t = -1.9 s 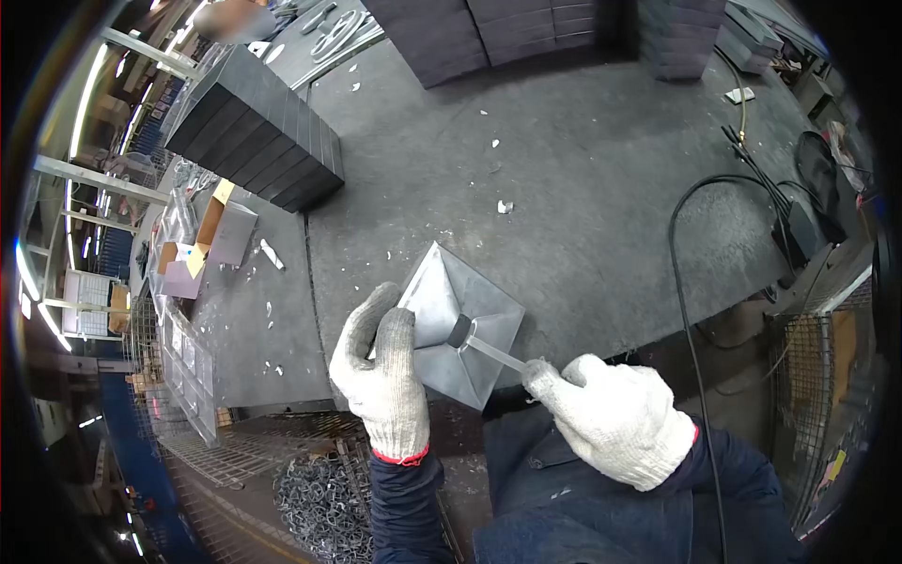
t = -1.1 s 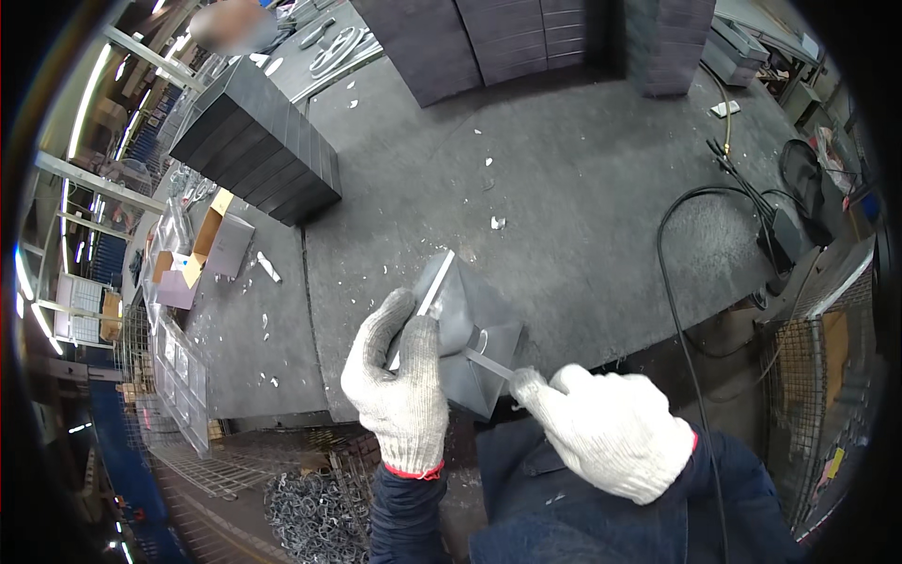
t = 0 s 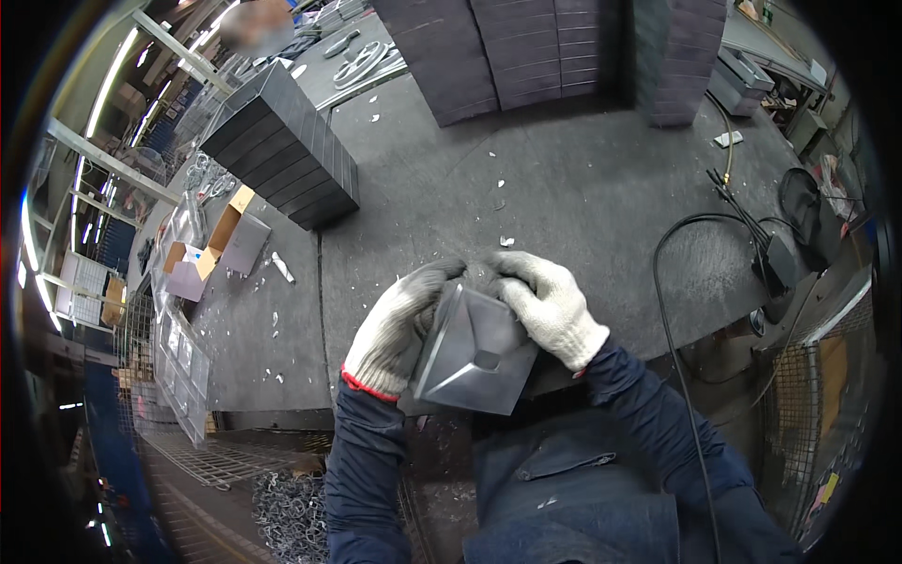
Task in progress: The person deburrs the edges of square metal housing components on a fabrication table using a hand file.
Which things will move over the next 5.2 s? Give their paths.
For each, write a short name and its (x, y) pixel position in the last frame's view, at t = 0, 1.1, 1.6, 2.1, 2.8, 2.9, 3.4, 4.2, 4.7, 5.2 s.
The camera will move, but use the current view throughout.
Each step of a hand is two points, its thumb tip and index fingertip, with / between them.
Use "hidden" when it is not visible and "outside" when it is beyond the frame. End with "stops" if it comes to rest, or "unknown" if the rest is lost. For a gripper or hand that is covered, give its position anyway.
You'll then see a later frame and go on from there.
flat metal hand file: (493, 278) (482, 333) (477, 342) (499, 315) (529, 332) (533, 329) (524, 330) (588, 295) (575, 308) (588, 313)
square metal housing: (476, 352) (445, 330) (439, 328) (423, 332) (251, 66) (261, 68) (236, 123) stops
square metal housing: hidden hidden hidden outside outside outside outside (395, 79) (467, 334) (488, 349)
left hand: (429, 269)/(454, 268) (421, 283)/(397, 261) (417, 283)/(390, 261) (388, 294)/(387, 293) (268, 58)/(264, 58) (270, 62)/(265, 63) (292, 34)/(265, 27) (354, 39)/(360, 36) (426, 329)/(432, 317) (444, 322)/(433, 289)
right hand: (503, 284)/(491, 258) (532, 363)/(506, 341) (531, 351)/(500, 336) (538, 342)/(518, 317) (561, 351)/(551, 333) (566, 351)/(556, 334) (560, 353)/(548, 333) (606, 330)/(606, 302) (605, 375)/(587, 331) (613, 379)/(599, 323)

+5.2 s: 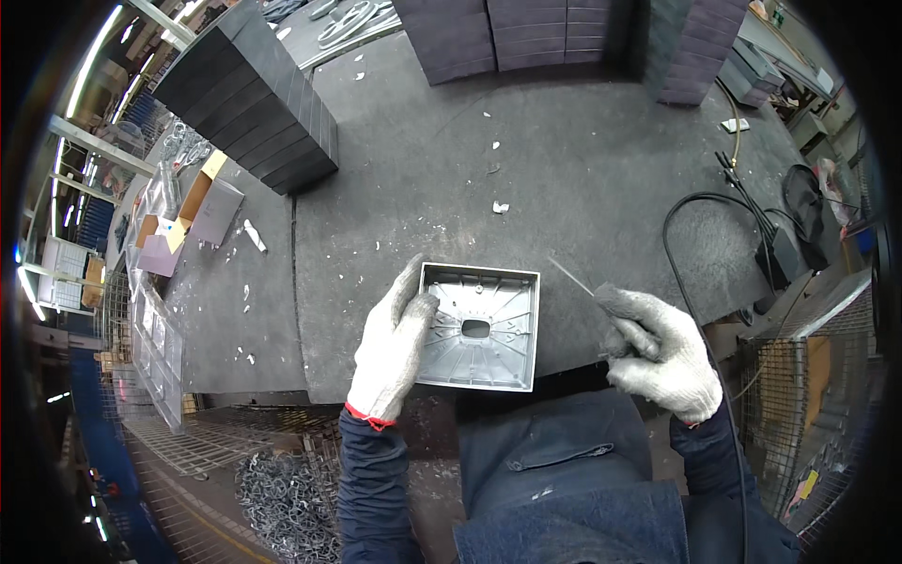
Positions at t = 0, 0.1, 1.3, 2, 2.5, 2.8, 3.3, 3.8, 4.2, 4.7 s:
flat metal hand file: (589, 292) (603, 295) (555, 313) (553, 306) (542, 282) (548, 301) (581, 327) (573, 321) (582, 326) (579, 296)
square metal housing: (476, 327) (475, 325) (495, 322) (497, 322) (497, 322) (497, 320) (498, 320) (497, 322) (498, 322) (487, 311)
left hand: (428, 297)/(415, 259) (432, 292)/(425, 257) (437, 296)/(439, 285) (445, 302)/(442, 289) (447, 300)/(442, 288) (447, 300)/(443, 289) (445, 298)/(443, 288) (440, 301)/(439, 290) (440, 300)/(438, 289) (428, 330)/(415, 316)
right hand: (614, 365)/(601, 303) (613, 331)/(606, 293) (543, 309)/(537, 302) (545, 305)/(540, 297) (546, 289)/(542, 277) (548, 298)/(541, 284) (573, 322)/(570, 315) (570, 333)/(566, 321) (584, 317)/(577, 309) (590, 299)/(582, 299)

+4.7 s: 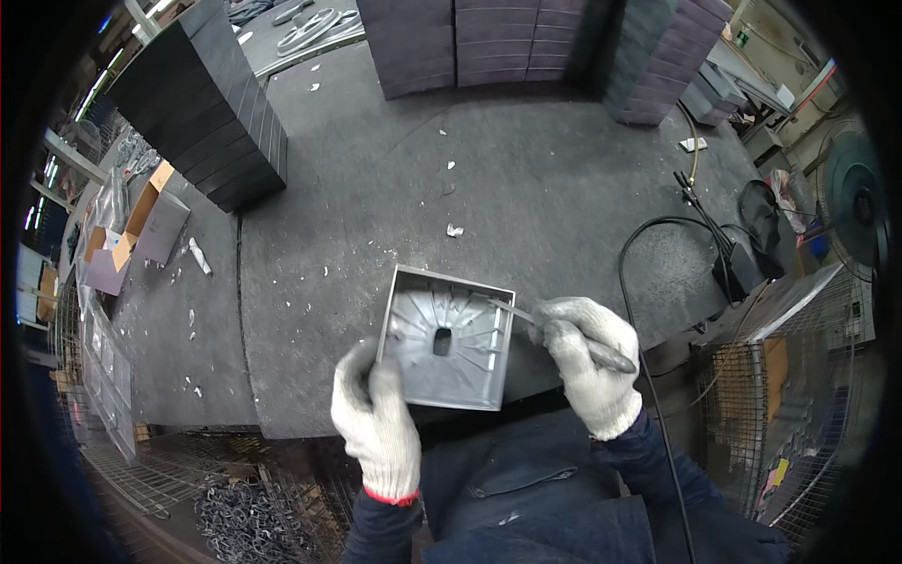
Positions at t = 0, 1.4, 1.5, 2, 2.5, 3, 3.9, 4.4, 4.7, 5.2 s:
flat metal hand file: (543, 323) (524, 333) (539, 347) (526, 328) (567, 335) (529, 303) (527, 309) (529, 323) (529, 315) (562, 318)
square metal housing: (445, 340) (475, 372) (476, 371) (475, 371) (464, 345) (477, 349) (480, 350) (481, 347) (480, 349) (468, 337)
left hand: (384, 360)/(369, 345) (428, 322)/(424, 322) (429, 321)/(424, 321) (423, 324)/(425, 321) (403, 371)/(390, 348) (419, 312)/(415, 305) (421, 313)/(425, 305) (424, 311)/(426, 302) (421, 312)/(426, 305) (400, 326)/(397, 309)
right hand: (554, 326)/(546, 325) (529, 326)/(524, 329) (528, 327)/(520, 329) (535, 323)/(526, 325) (582, 328)/(559, 327) (529, 302)/(525, 302) (526, 306)/(522, 300) (521, 313)/(521, 307) (520, 312)/(518, 313) (585, 299)/(559, 304)

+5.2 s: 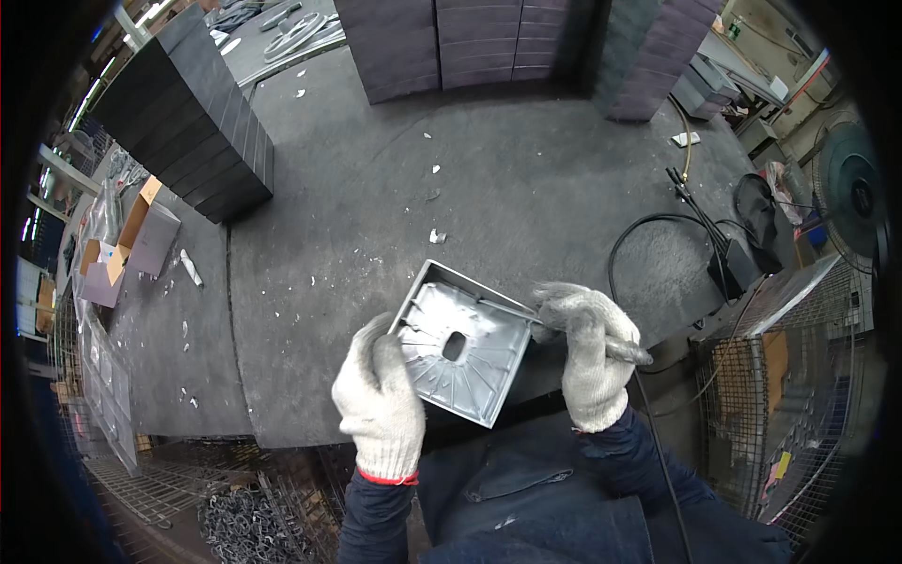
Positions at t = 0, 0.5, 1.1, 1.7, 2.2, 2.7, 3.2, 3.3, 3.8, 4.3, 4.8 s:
flat metal hand file: (550, 324) (544, 350) (538, 339) (518, 335) (525, 334) (563, 328) (521, 302) (522, 307) (538, 306) (539, 299) (529, 301)
left hand: (387, 335)/(385, 317) (413, 335)/(402, 287) (412, 332)/(406, 283) (412, 332)/(407, 282) (415, 330)/(407, 282) (397, 349)/(376, 314) (410, 318)/(401, 293) stops
right hand: (572, 304)/(547, 309) (539, 328)/(525, 330) (530, 321)/(526, 323) (514, 339)/(518, 333) (529, 330)/(524, 330) (566, 306)/(545, 312) (518, 285)/(509, 285) (521, 286)/(510, 287) (535, 276)/(517, 283) (540, 267)/(521, 281) (523, 279)/(513, 285)

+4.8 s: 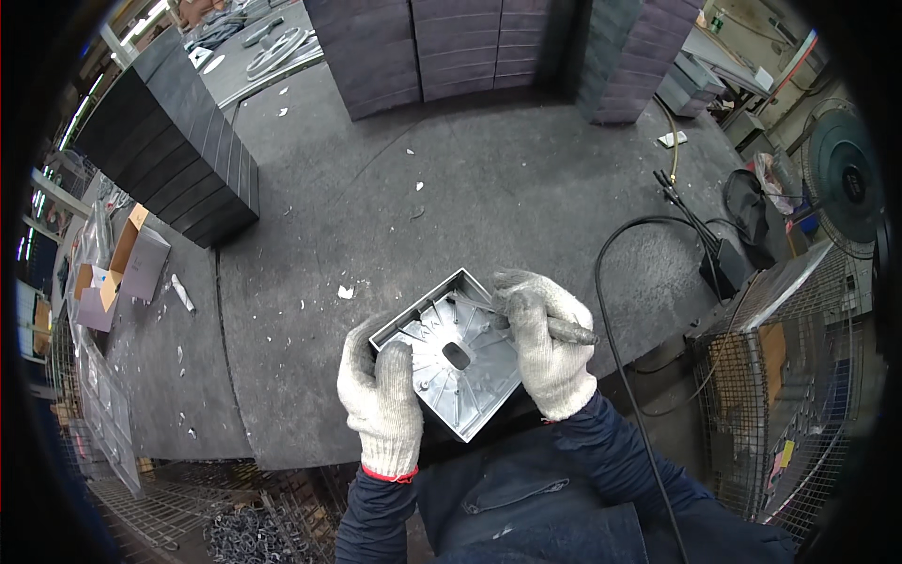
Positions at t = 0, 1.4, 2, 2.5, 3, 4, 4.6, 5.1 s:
flat metal hand file: (516, 317) (497, 313) (528, 340) (534, 334) (550, 391) (572, 404) (559, 379) (574, 378)
square metal housing: (455, 355) (447, 365) (452, 377) (457, 376) (457, 374) (453, 369) stops
left hand: (397, 343)/(387, 316) (408, 327)/(409, 312) (402, 364)/(379, 329) (407, 368)/(382, 328) (407, 369)/(379, 329) (402, 373)/(368, 332) (403, 368)/(372, 327) (399, 376)/(352, 334)
right hand: (509, 295)/(499, 301) (499, 286)/(479, 300) (527, 339)/(527, 339) (534, 328)/(530, 333) (539, 386)/(542, 378) (571, 403)/(567, 411) (534, 366)/(557, 379) (555, 381)/(553, 372)

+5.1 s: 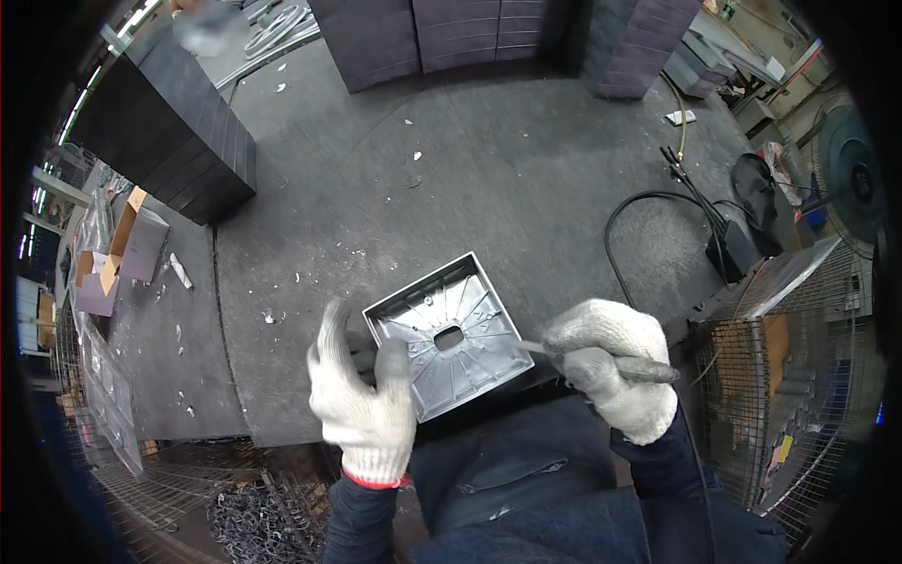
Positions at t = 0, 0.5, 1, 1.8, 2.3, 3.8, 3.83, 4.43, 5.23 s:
flat metal hand file: (571, 355) (594, 308) (478, 387) (431, 388) (442, 392) (405, 339) (405, 341) (402, 352) (405, 338)
square metal housing: (448, 337) (414, 303) (362, 356) (381, 375) (377, 371) (363, 337) (364, 339) (361, 345) (364, 336)
left hand: (392, 351)/(345, 307) (397, 371)/(380, 349) (393, 397)/(328, 374) (418, 404)/(383, 387) (403, 413)/(363, 393) (385, 258)/(373, 253) (385, 259)/(373, 254) (386, 258)/(368, 253) (391, 251)/(370, 247)
right hand: (551, 357)/(549, 349) (654, 382)/(584, 299) (528, 413)/(503, 375) (465, 412)/(442, 376) (478, 419)/(465, 391) (445, 363)/(424, 334) (445, 366)/(423, 336) (442, 381)/(434, 352) (437, 360)/(433, 338)

